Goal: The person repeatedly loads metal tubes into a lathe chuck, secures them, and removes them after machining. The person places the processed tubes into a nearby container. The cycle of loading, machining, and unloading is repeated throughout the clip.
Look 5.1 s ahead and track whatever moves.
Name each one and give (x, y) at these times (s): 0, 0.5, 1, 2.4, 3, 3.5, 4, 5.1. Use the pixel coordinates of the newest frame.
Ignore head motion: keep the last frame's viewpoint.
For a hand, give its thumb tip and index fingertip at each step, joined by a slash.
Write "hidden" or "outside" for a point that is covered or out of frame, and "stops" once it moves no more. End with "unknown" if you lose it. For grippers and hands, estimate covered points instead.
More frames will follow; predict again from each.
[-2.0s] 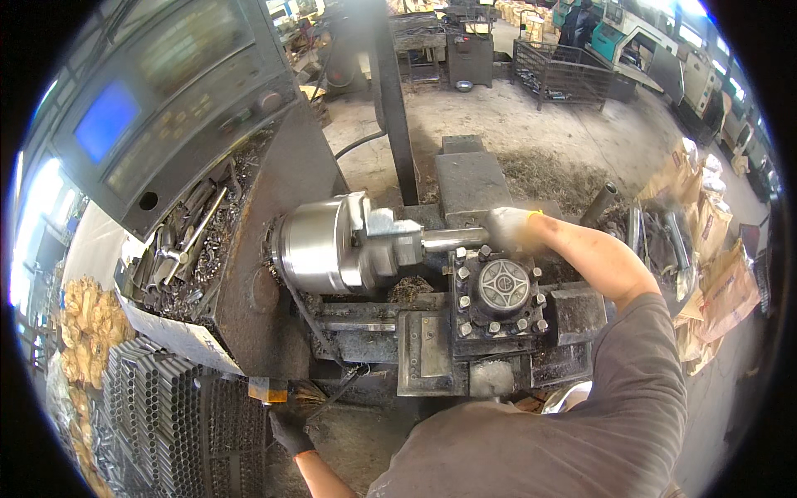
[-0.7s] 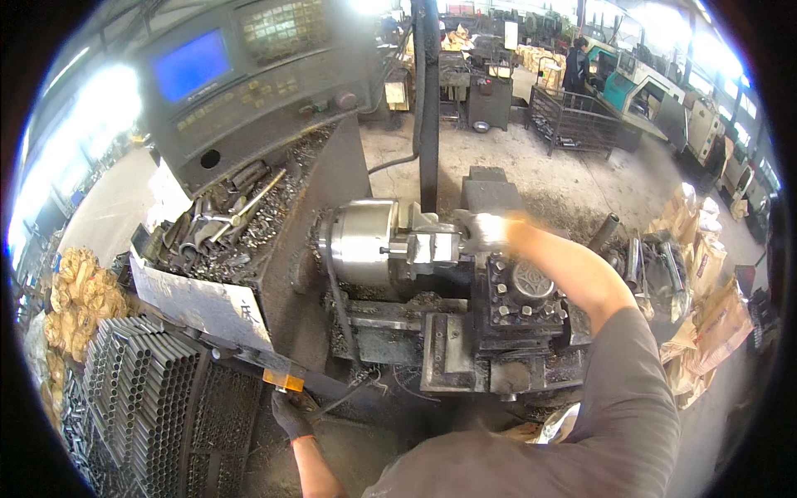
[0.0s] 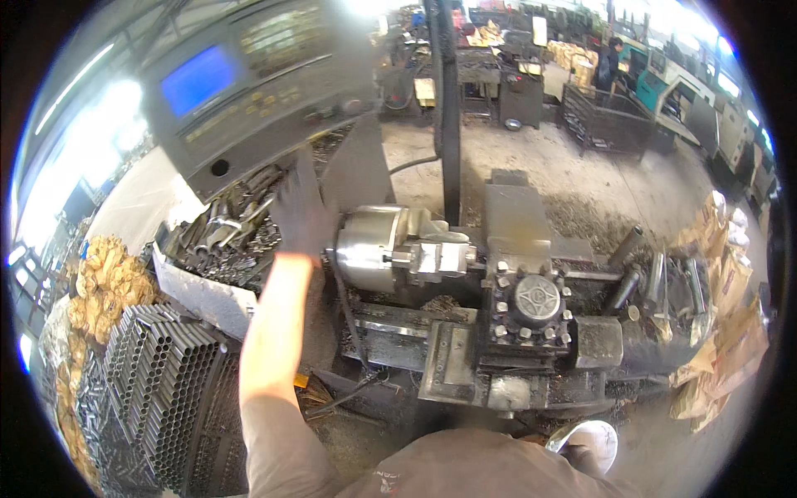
short steel tube: hidden hidden hidden hidden (161, 410) outside hidden hidden
short steel tube: hidden hidden hidden hidden (163, 410) outside hidden hidden
left hand: (324, 188)/(301, 150) (370, 293)/(354, 268) outside outside outside outside unknown
right hand: (574, 436)/(578, 434) (557, 429)/(559, 427) (437, 384)/(438, 381) (190, 425)/(184, 402) (175, 405)/(183, 405) outside outside unknown

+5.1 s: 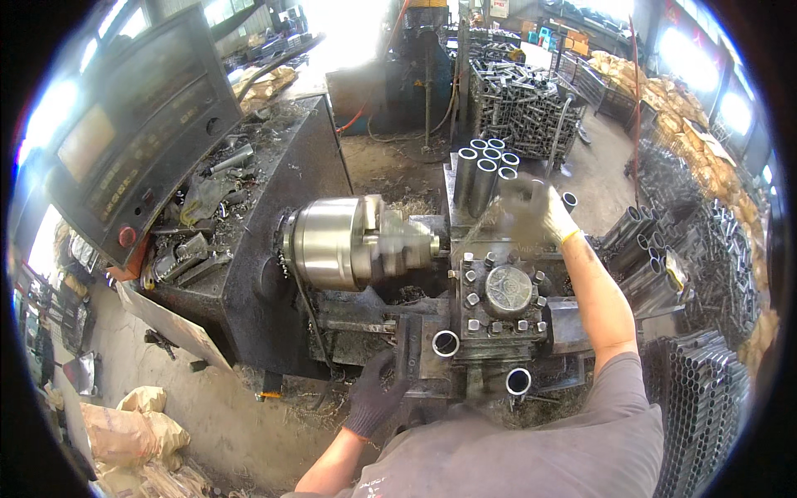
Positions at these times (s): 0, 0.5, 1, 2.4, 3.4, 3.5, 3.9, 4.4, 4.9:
short steel tube: (445, 345) (445, 345) (445, 345) (445, 345) (463, 245) (461, 250) (454, 248) (416, 248) (416, 248)
short steel tube: (421, 245) (421, 245) hidden (490, 250) (503, 256) (505, 257) (510, 259) (488, 247) (592, 210)
left hand: (408, 381)/(390, 354) (399, 367)/(386, 342) (441, 254)/(439, 227) (431, 320)/(414, 285) (359, 358)/(360, 357) (335, 370)/(340, 371) (245, 404)/(262, 411) (244, 400)/(246, 400) (174, 209)/(150, 192)
right hand: (502, 208)/(500, 186) (447, 209)/(453, 202) (448, 260)/(454, 257) (513, 250)/(513, 233) (495, 258)/(503, 247) (492, 267)/(497, 255) (467, 263)/(474, 258) (509, 255)/(512, 249) (585, 217)/(587, 207)

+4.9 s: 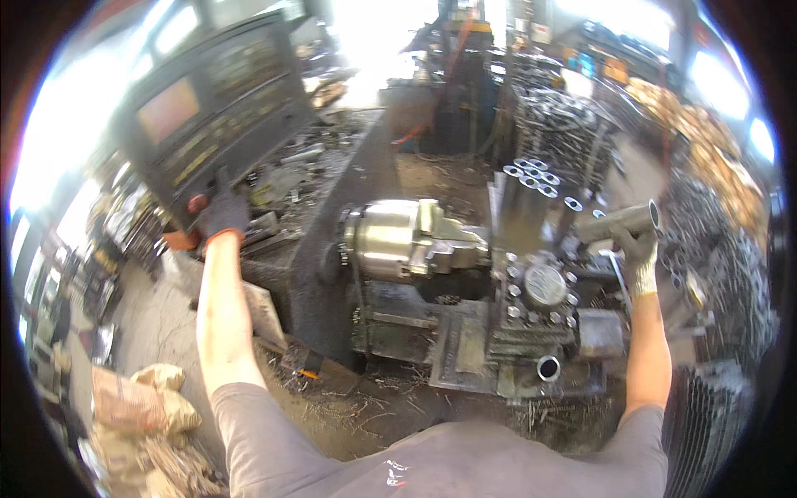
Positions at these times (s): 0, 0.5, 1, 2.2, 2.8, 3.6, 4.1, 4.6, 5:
short steel tube: (618, 223) (529, 412) (447, 469) hidden hidden hidden hidden hidden hidden
left hand: (244, 189)/(220, 171) (490, 433)/(486, 384) outside outside unknown
right hand: (612, 228)/(613, 220) (511, 437)/(504, 409) (445, 483)/(433, 466) unknown

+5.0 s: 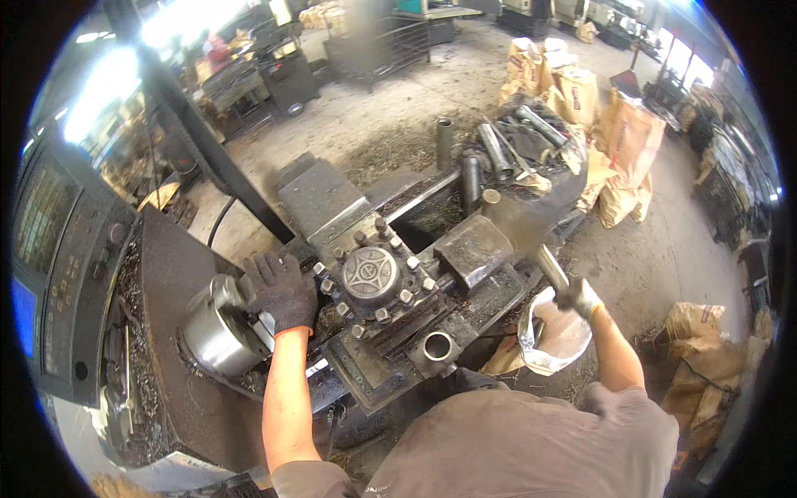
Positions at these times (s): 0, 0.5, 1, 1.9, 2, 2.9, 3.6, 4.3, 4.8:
short steel tube: (436, 350) (431, 354) (308, 236) (263, 300) (263, 300) hidden hidden hidden hidden
left hand: (309, 276)/(287, 257) (300, 317)/(269, 288) (306, 458)/(303, 449) (281, 487)/(283, 479) (266, 491)/(260, 491) (334, 407)/(315, 403) (541, 491)/(544, 484) outside (557, 433)/(560, 429)
right hand: (553, 293)/(554, 289) (440, 361)/(423, 336) (351, 222)/(349, 214) (306, 270)/(280, 239) (367, 290)/(339, 280) (423, 409)/(406, 410) (389, 426)/(389, 422) outside outside

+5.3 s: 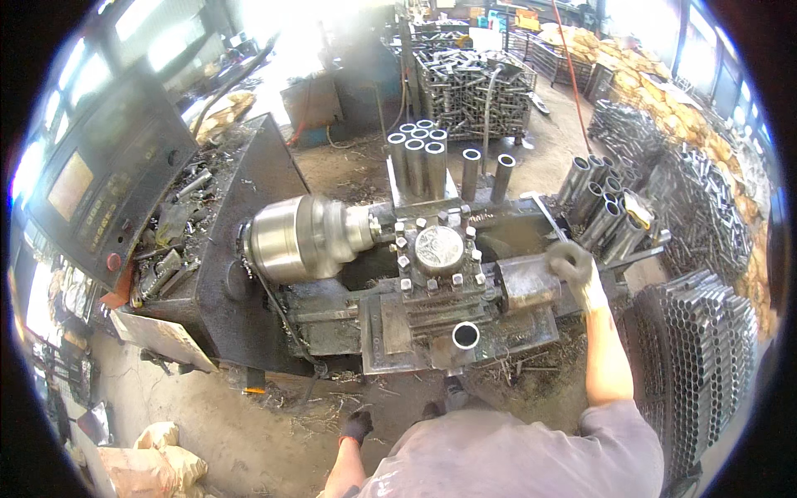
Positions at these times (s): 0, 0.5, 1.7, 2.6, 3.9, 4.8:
short steel tube: (365, 228) (365, 228) (369, 226) (428, 227) (452, 236) (452, 236)
short steel tube: (463, 342) (463, 342) (463, 342) (463, 342) (408, 209) (361, 245)
left hand: (372, 423)/(369, 418) (338, 434)/(343, 438) (366, 440)/(360, 438) (359, 425)/(357, 424) (336, 348)/(335, 339) (243, 408)/(255, 411)
right hand: (554, 264)/(547, 258) (414, 196)/(408, 190) (391, 241)/(396, 230) (452, 229)/(448, 225) (442, 215)/(441, 200) (403, 233)/(390, 216)

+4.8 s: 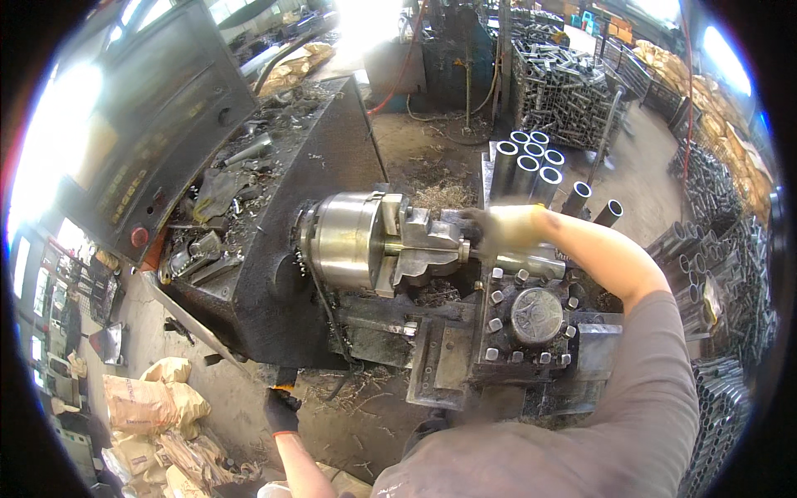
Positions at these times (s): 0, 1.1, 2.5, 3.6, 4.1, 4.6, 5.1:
short steel tube: (529, 265) (547, 426) outside hidden hidden hidden hidden
short steel tube: (433, 250) (462, 278) hidden hidden hidden hidden hidden
left hand: (265, 386)/(277, 392) (406, 416)/(404, 374) outside outside outside outside outside
right hand: (485, 255)/(473, 228) (541, 450)/(540, 418) outside unknown

